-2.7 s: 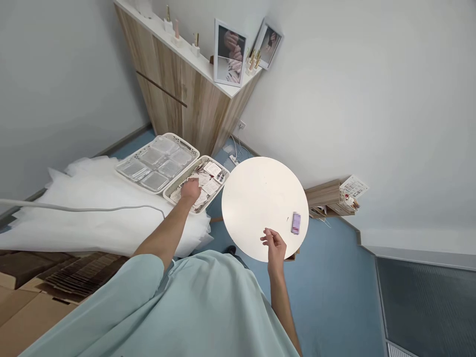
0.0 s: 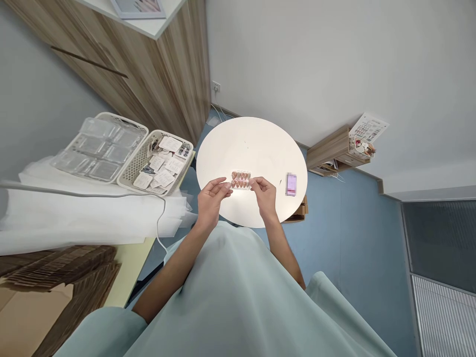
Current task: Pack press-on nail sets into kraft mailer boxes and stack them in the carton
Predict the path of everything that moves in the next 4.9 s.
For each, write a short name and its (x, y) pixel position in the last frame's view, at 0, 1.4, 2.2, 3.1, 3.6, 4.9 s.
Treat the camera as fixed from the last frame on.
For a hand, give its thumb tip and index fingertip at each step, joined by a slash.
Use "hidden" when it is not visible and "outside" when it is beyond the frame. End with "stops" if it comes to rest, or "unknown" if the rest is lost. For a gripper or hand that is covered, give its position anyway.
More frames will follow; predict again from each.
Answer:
card of pink press-on nails: (241, 180) (236, 183) (234, 184) (246, 186) (266, 194) (266, 189)
left hand: (231, 183)/(225, 180) (226, 187)/(223, 183) (240, 193)/(228, 176) (234, 186)/(245, 188) (249, 193)/(250, 197) (255, 191)/(250, 195)
right hand: (251, 179)/(249, 184) (249, 177)/(249, 185) (245, 178)/(244, 186) (238, 196)/(246, 171) (276, 186)/(270, 191) (273, 190)/(269, 186)

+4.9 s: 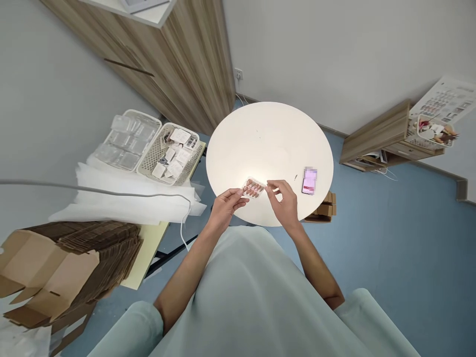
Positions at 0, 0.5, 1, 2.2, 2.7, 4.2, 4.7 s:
card of pink press-on nails: (253, 188) (226, 182) stops
clear hinged plastic case: hidden hidden hidden (132, 129) (127, 130) (248, 200) (246, 203)
left hand: (244, 189)/(242, 192) (202, 179)/(207, 182) (167, 174)/(177, 175) (93, 166)/(106, 164) (95, 171)/(109, 170) (252, 213)/(257, 190) (250, 218)/(255, 192)
right hand: (265, 189)/(263, 183) (216, 186)/(217, 166) (205, 185)/(207, 165) (132, 137)/(130, 124) (127, 137)/(126, 125) (243, 213)/(253, 198) (241, 218)/(253, 203)

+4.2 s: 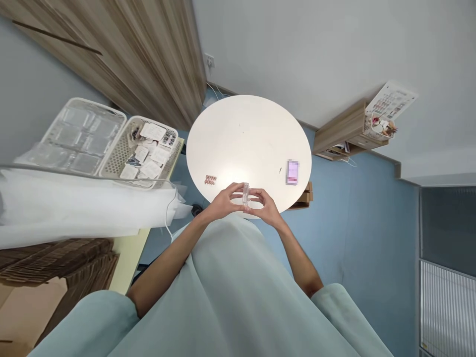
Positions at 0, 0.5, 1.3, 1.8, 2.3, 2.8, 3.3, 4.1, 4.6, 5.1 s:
clear hinged plastic case: (245, 196) (244, 199) (228, 204) (223, 196) (225, 196) (220, 200) (221, 207) (226, 185) (235, 180) (209, 192)
left hand: (251, 208)/(252, 186) (250, 212)/(251, 188) (232, 223)/(235, 194) (230, 209)/(228, 182) (226, 214)/(222, 172) (226, 216)/(227, 187) (225, 225)/(229, 194) (220, 204)/(213, 171) (220, 194)/(217, 172) (203, 198)/(196, 172)
right hand: (243, 209)/(249, 194) (242, 214)/(249, 199) (222, 223)/(236, 208) (224, 209)/(237, 197) (219, 212)/(236, 196) (215, 218)/(231, 199) (216, 225)/(234, 208) (236, 190)/(242, 190) (246, 172)/(249, 180) (215, 177)/(221, 183)

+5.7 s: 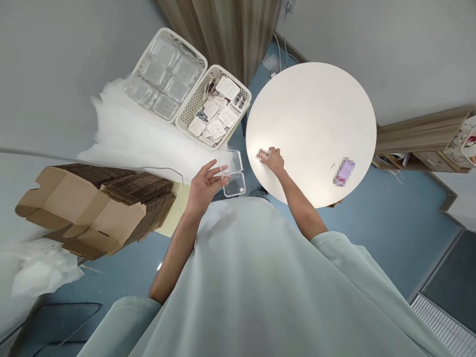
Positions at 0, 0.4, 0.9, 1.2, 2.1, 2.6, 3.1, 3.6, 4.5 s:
card of pink press-on nails: (263, 156) (268, 159) (324, 172) (331, 189) (326, 207) (324, 218) (337, 222) (334, 215) (306, 190)
clear hinged plastic case: (233, 174) (239, 172) (289, 176) (306, 183) (321, 194) (323, 204) (327, 213) (325, 207) (300, 186)
left hand: (230, 179)/(218, 160) (235, 176)/(229, 161) (288, 180)/(282, 162) (309, 190)/(303, 166) (326, 201)/(318, 176) (324, 212)/(317, 189) (328, 202)/(321, 189) (330, 209)/(322, 185) (299, 193)/(289, 178)
right hand: (262, 161)/(267, 153) (272, 160)/(273, 157) (324, 175)/(327, 176) (331, 192)/(333, 188) (326, 204)/(321, 199) (351, 197)/(335, 190) (353, 222)/(341, 209) (341, 223)/(331, 214) (309, 197)/(301, 199)

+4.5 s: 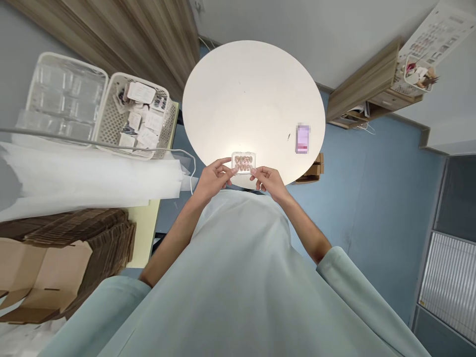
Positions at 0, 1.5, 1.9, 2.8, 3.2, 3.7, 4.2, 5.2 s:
card of pink press-on nails: (243, 163) (218, 163) stops
clear hinged plastic case: (243, 163) (217, 162) stops
white foam wrap sheet: hidden hidden (83, 170) (87, 173) (173, 145) (245, 142) (269, 145) (250, 147)
left hand: (240, 168)/(233, 159) (183, 173)/(180, 166) (143, 182)/(126, 180) (148, 181)/(153, 175) (177, 142)/(172, 140) (250, 142)/(248, 141) (266, 143)/(260, 143) (241, 144)/(239, 136)
right hand: (250, 168)/(252, 176) (212, 164)/(215, 165) (156, 174)/(160, 173) (122, 162)/(139, 162) (202, 147)/(209, 153) (257, 160)/(254, 162) (280, 143)/(267, 149) (243, 147)/(239, 146)

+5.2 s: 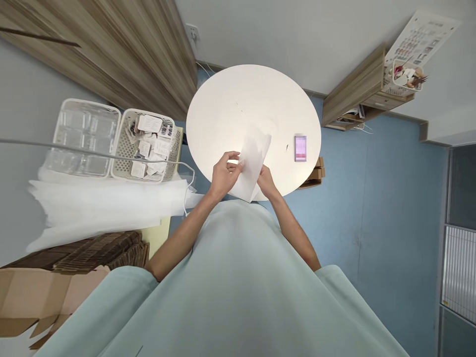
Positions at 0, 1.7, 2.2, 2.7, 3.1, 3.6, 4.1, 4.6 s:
white foam wrap sheet: (251, 164) (252, 170) (254, 171) (253, 172) (246, 170) (250, 165) (255, 143) (248, 145)
left hand: (243, 163)/(240, 156) (239, 163)/(245, 157) (241, 162)/(242, 161) (236, 163)/(234, 163) (224, 158)/(219, 159) (226, 134)/(220, 129) (245, 172)/(240, 171) (243, 165)/(237, 164)
right hand: (245, 166)/(242, 165) (244, 159)/(241, 152) unknown

